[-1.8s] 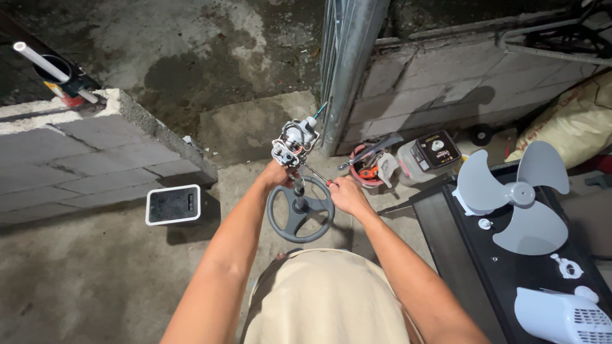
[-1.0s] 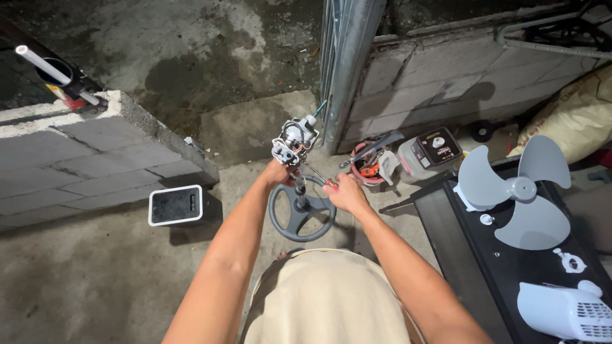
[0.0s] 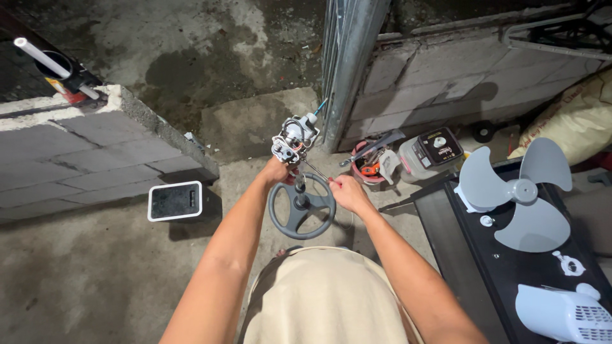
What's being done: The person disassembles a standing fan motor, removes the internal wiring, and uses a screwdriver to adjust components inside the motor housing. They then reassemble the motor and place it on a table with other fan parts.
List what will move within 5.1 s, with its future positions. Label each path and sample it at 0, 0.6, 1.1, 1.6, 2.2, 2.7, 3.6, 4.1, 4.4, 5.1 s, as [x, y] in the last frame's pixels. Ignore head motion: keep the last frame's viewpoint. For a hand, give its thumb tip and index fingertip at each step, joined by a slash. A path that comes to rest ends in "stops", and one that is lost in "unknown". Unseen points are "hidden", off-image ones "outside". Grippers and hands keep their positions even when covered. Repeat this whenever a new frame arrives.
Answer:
fan motor with blue shaft: [295, 139] [296, 136] [296, 136] [296, 136] [295, 135] [295, 136] [300, 141] [302, 139] [300, 137] [302, 150]
red-handled screwdriver: [327, 179] [328, 179] [328, 178] [327, 177] [326, 177] [326, 177] [319, 160] [320, 159] [320, 158] [339, 166]
left hand: [298, 162]/[297, 163] [299, 161]/[299, 161] [298, 161]/[298, 161] [298, 160]/[298, 162] [297, 161]/[297, 161] [298, 160]/[297, 162] [298, 172]/[303, 158] [304, 167]/[302, 163] [301, 169]/[301, 159] [305, 178]/[294, 162]
right hand: [330, 184]/[334, 185] [327, 189]/[337, 183] [327, 185]/[339, 178] [326, 181]/[336, 180] [331, 178]/[335, 184] [328, 179]/[331, 180] [303, 168]/[307, 158] [306, 161]/[307, 163] [304, 162]/[311, 166] [324, 171]/[328, 171]

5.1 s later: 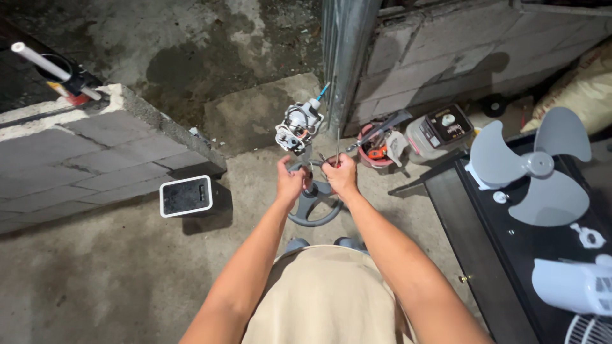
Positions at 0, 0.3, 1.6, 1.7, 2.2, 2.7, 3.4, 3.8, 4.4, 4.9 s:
red-handled screwdriver: [338, 157] [371, 171] [600, 289] [610, 292] [593, 278] outside outside [605, 275] stops
small metal bolt: [323, 158] [352, 168] [521, 239] [528, 240] [557, 233] [564, 232] [552, 229] stops
left hand: [304, 172]/[292, 157] [339, 179]/[338, 177] [524, 240]/[518, 243] [529, 244]/[523, 247] [557, 237]/[550, 231] [566, 240]/[561, 230] [555, 234]/[546, 226] stops
right hand: [323, 164]/[327, 163] [350, 175]/[357, 173] [541, 268]/[541, 270] [550, 271]/[548, 273] [548, 276]/[554, 271] [557, 265]/[583, 264] [559, 256]/[564, 255] [556, 258]/[559, 257] [560, 233]/[558, 234] [554, 233]/[548, 236]

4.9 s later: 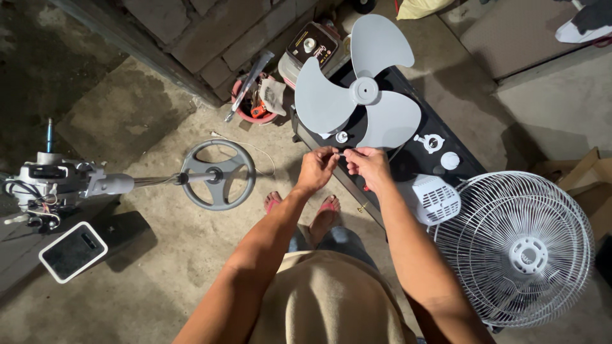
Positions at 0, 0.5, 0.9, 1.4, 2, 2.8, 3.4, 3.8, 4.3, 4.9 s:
small metal bolt: [340, 154] [340, 152] [341, 151] [341, 151] [343, 152] [354, 156] [328, 155] [275, 166] [206, 181] [142, 178]
left hand: [337, 156]/[335, 153] [335, 155]/[334, 152] [335, 152]/[335, 153] [335, 153]/[336, 151] [339, 155]/[337, 152] [338, 154]/[340, 146] [310, 161]/[301, 156] [253, 173]/[243, 170] [175, 195]/[166, 193] [109, 195]/[88, 195]
right hand: [347, 152]/[347, 155] [347, 152]/[345, 148] [346, 153]/[345, 146] [348, 151]/[344, 150] [349, 148]/[348, 154] [347, 156]/[348, 166] [323, 158]/[325, 165] [272, 167]/[276, 174] [203, 182]/[211, 189] [139, 178]/[147, 184]

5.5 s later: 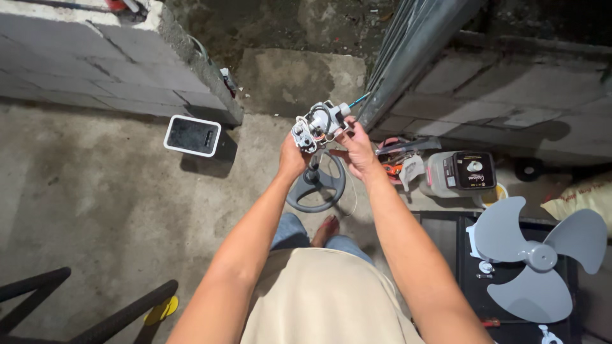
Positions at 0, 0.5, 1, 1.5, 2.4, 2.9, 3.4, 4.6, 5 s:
fan motor with blue shaft: [319, 126] [320, 117] [313, 113] [307, 101] [293, 105] [277, 108] [267, 120] [274, 146] [274, 145]
white power cord: [355, 196] [355, 196] [355, 196] [355, 196] [355, 196] [355, 196] [355, 196] [310, 153] [311, 151]
left hand: [318, 144]/[312, 129] [315, 138]/[313, 124] [316, 137]/[310, 126] [313, 130]/[312, 121] [315, 133]/[307, 120] [308, 138]/[299, 121] [303, 146]/[300, 131] [285, 149]/[293, 148] [285, 148]/[293, 147]
right hand: [338, 132]/[340, 120] [343, 107]/[330, 110] [330, 103]/[323, 107] [327, 89]/[320, 99] [306, 85]/[309, 104] [299, 96]/[299, 115] [302, 129]/[298, 121] [306, 137]/[306, 134] [315, 159]/[312, 151]

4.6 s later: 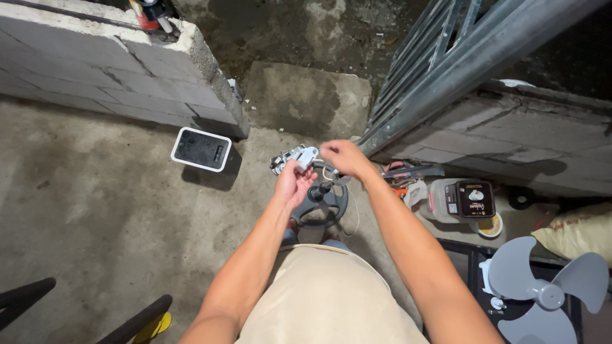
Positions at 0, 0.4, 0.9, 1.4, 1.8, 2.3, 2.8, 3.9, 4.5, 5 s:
fan motor with blue shaft: [294, 161] [294, 160] [297, 156] [297, 149] [299, 146] [313, 134] [305, 112] [269, 128] [306, 152] [320, 157]
light gray fan switch housing: [339, 178] [339, 178] [339, 178] [339, 178] [339, 178] [339, 178] [339, 178] [355, 174] stops
white power cord: [324, 169] [324, 167] [327, 165] [331, 159] [333, 157] [343, 128] [330, 87] [324, 117] [349, 124] [362, 124]
left hand: [299, 162]/[307, 162] [299, 161]/[307, 161] [300, 156]/[308, 157] [298, 149]/[305, 152] [301, 145]/[307, 148] [316, 133]/[324, 137] [303, 112]/[317, 109] [258, 134]/[266, 132] [299, 152]/[305, 152] [323, 155]/[334, 159]
right hand: [323, 153]/[321, 150] [327, 175]/[326, 167] [328, 178]/[330, 178] [336, 171]/[332, 168] [339, 168]/[336, 168] [342, 130]/[339, 134] [325, 85]/[321, 95] [368, 183]/[359, 155] [340, 186]/[353, 162] [342, 179]/[352, 163]

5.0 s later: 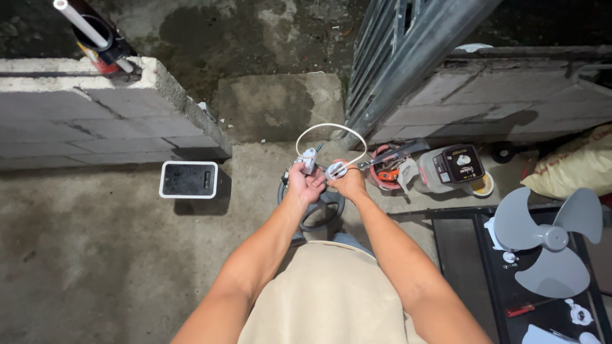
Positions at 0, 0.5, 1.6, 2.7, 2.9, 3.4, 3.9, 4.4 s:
fan motor with blue shaft: [302, 165] [310, 161] [304, 156] [364, 177] [384, 193] [440, 238] [529, 303] [586, 343]
light gray fan switch housing: [337, 171] [339, 172] [333, 158] [403, 196] [428, 219] [491, 291] outside outside
white power cord: [335, 125] [347, 125] [329, 102] [418, 150] [437, 180] [494, 269] [554, 318] outside
left hand: [304, 163]/[316, 164] [314, 160]/[323, 162] [305, 153]/[317, 153] [376, 178]/[388, 182] [397, 198]/[408, 203] [456, 261]/[461, 256] outside/[531, 336] outside
right hand: [328, 183]/[334, 164] [333, 184]/[334, 166] [326, 173]/[325, 154] [389, 206]/[399, 188] [415, 230]/[427, 212] [480, 307]/[498, 288] outside outside

